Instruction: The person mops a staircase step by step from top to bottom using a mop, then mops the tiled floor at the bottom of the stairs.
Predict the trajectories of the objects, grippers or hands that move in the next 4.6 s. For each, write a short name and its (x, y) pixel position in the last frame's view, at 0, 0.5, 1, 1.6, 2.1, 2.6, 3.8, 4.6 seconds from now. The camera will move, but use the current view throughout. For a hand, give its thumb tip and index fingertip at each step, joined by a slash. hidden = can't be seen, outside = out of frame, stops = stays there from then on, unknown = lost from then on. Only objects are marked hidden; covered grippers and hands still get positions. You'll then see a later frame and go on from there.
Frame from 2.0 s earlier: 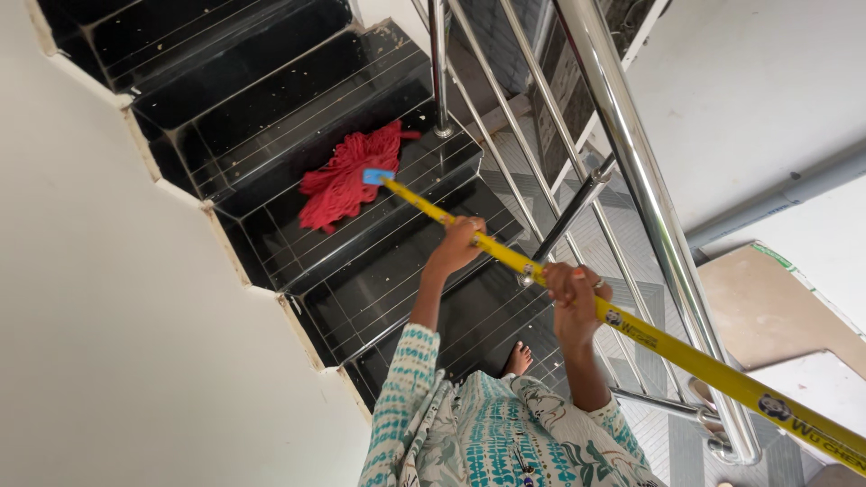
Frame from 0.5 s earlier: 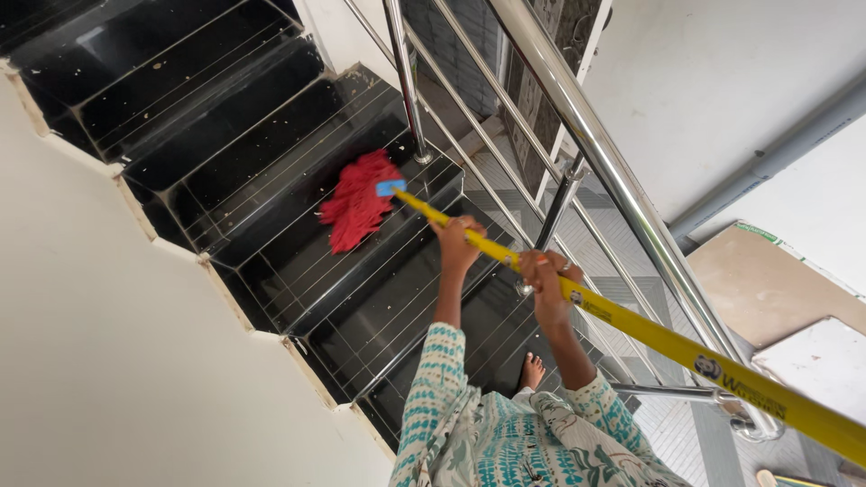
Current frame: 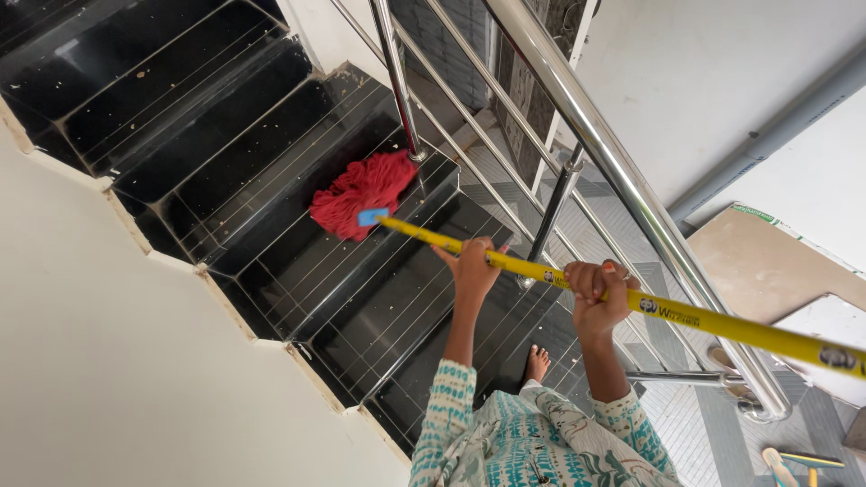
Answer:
red string mop with yellow handle: (509, 264) (431, 310) (517, 269) (560, 252) (497, 286) (588, 229) (485, 293) (576, 262)
left hand: (507, 251)/(494, 258) (408, 297)/(400, 306) (489, 249)/(485, 253) (535, 265)/(527, 248) (474, 301)/(467, 290) (569, 236)/(568, 223) (456, 295)/(453, 300) (555, 259)/(555, 256)
right hand: (606, 271)/(602, 296) (490, 290)/(503, 311) (580, 282)/(589, 297) (679, 224)/(680, 250) (580, 241)/(592, 263) (704, 232)/(702, 261) (555, 257)/(570, 277) (704, 259)/(698, 283)

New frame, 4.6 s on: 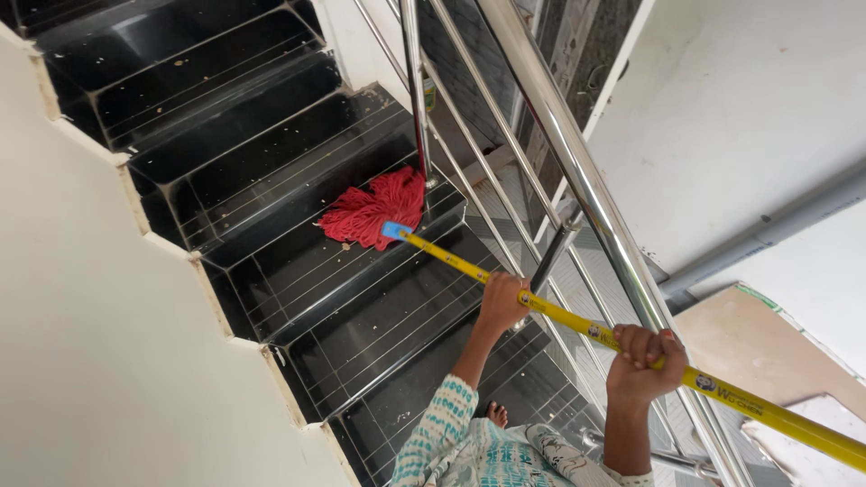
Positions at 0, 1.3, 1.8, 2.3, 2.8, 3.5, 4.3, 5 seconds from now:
red string mop with yellow handle: (544, 307) (546, 275) (511, 298) (412, 308) (473, 288) (441, 308) (487, 302) (541, 287)
left hand: (527, 298)/(527, 295) (532, 264)/(533, 257) (505, 286)/(492, 283) (398, 286)/(387, 293) (463, 255)/(454, 258) (433, 287)/(422, 293) (471, 274)/(466, 276) (531, 278)/(518, 275)
right hand: (666, 336)/(655, 358) (649, 316)/(644, 342) (624, 307)/(619, 332) (465, 313)/(482, 329) (515, 315)/(524, 336) (519, 322)/(518, 344) (547, 330)/(552, 356) (639, 316)/(641, 342)

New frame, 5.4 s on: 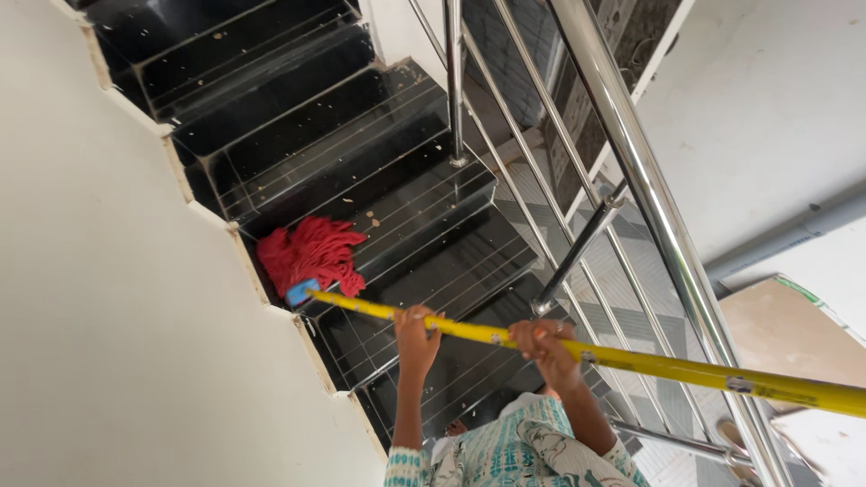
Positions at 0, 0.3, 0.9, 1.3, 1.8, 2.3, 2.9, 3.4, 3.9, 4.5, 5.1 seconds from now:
red string mop with yellow handle: (463, 330) (480, 309) (617, 251) (574, 265) (477, 302) (569, 261) (578, 269) (468, 298) (558, 269) (546, 290) (514, 289)
left hand: (442, 324)/(436, 318) (462, 298)/(457, 290) (593, 253)/(600, 240) (557, 267)/(560, 253) (449, 296)/(451, 283) (548, 247)/(554, 239) (559, 260)/(558, 256) (447, 287)/(441, 269) (543, 256)/(549, 243) (527, 288)/(527, 277) (509, 289)/(487, 264)
right hand: (540, 331)/(550, 353) (556, 322)/(565, 344) (742, 285)/(730, 307) (707, 280)/(697, 309) (560, 303)/(570, 320) (645, 286)/(655, 312) (711, 283)/(700, 307) (546, 298)/(553, 319) (639, 302)/(639, 329) (675, 292)/(665, 315) (599, 298)/(612, 318)

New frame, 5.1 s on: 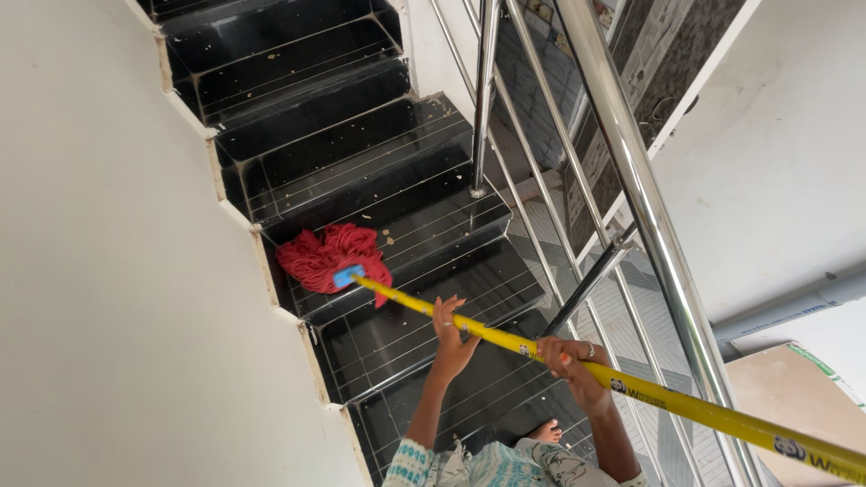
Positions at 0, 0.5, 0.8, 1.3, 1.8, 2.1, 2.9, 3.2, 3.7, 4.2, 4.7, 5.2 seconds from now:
red string mop with yellow handle: (487, 334) (572, 310) (543, 326) (459, 331) (532, 301) (592, 308) (457, 319) (499, 311) (592, 300) (505, 315) (475, 323) (580, 298)
left hand: (484, 334)/(465, 306) (554, 311)/(553, 293) (530, 334)/(526, 312) (462, 354)/(440, 311) (532, 317)/(518, 288) (584, 320)/(581, 292) (454, 331)/(439, 305) (501, 323)/(477, 288) (582, 306)/(580, 280) (492, 322)/(486, 302) (475, 334)/(452, 306) (564, 303)/(567, 281)
right hand: (566, 354)/(577, 376) (696, 368)/(690, 388) (707, 362)/(696, 387) (541, 334)/(550, 357) (586, 329)/(590, 354) (673, 348)/(673, 377) (525, 321)/(529, 344) (559, 330)/(567, 353) (673, 334)/(667, 359) (593, 318)/(590, 339) (535, 337)/(547, 359) (642, 332)/(640, 357)

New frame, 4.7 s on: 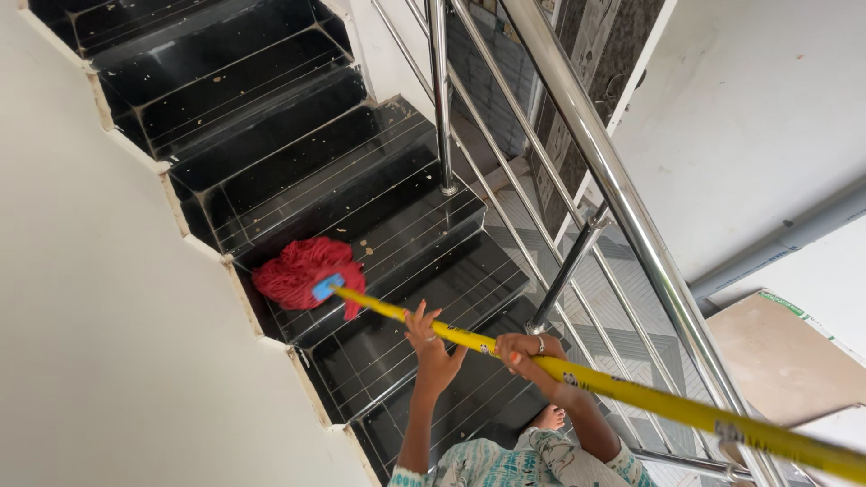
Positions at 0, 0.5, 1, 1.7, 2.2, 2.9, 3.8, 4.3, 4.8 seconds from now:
red string mop with yellow handle: (460, 337) (566, 291) (500, 326) (523, 315) (568, 302) (494, 326) (558, 304) (466, 322) (566, 282)
left hand: (467, 343)/(438, 317) (554, 295)/(554, 272) (487, 337)/(480, 311) (528, 323)/(505, 302) (554, 304)/(553, 285) (484, 331)/(468, 310) (537, 301)/(536, 285) (447, 330)/(437, 310) (554, 288)/(537, 259)
right hand: (516, 351)/(533, 371) (632, 323)/(634, 349) (594, 327)/(594, 353) (590, 339)/(597, 364) (678, 326)/(671, 341) (572, 315)/(582, 340) (660, 322)/(660, 342) (532, 316)/(542, 334) (645, 297)/(651, 319)

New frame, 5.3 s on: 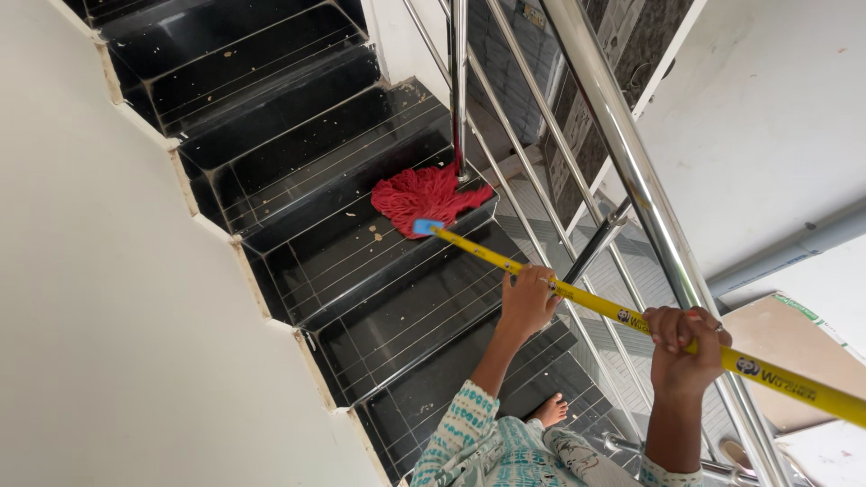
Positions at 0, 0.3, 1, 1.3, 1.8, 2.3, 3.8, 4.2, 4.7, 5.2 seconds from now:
red string mop with yellow handle: (574, 294) (499, 321) (552, 300) (618, 287) (555, 314) (478, 326) (485, 319) (537, 301) (616, 271) (573, 301)
left hand: (559, 300)/(553, 275) (484, 325)/(475, 307) (541, 312)/(526, 279) (597, 290)/(595, 266) (536, 318)/(534, 297) (460, 330)/(445, 312) (470, 327)/(465, 314) (521, 304)/(507, 286) (593, 271)/(593, 253) (553, 305)/(548, 287)
right hand: (690, 319)/(686, 348) (606, 319)/(603, 345) (647, 317)/(646, 346) (716, 322)/(711, 352) (686, 335)/(678, 361) (556, 322)/(569, 343) (581, 311)/(585, 332) (639, 305)/(644, 331) (715, 306)/(715, 333) (706, 308)/(704, 328)

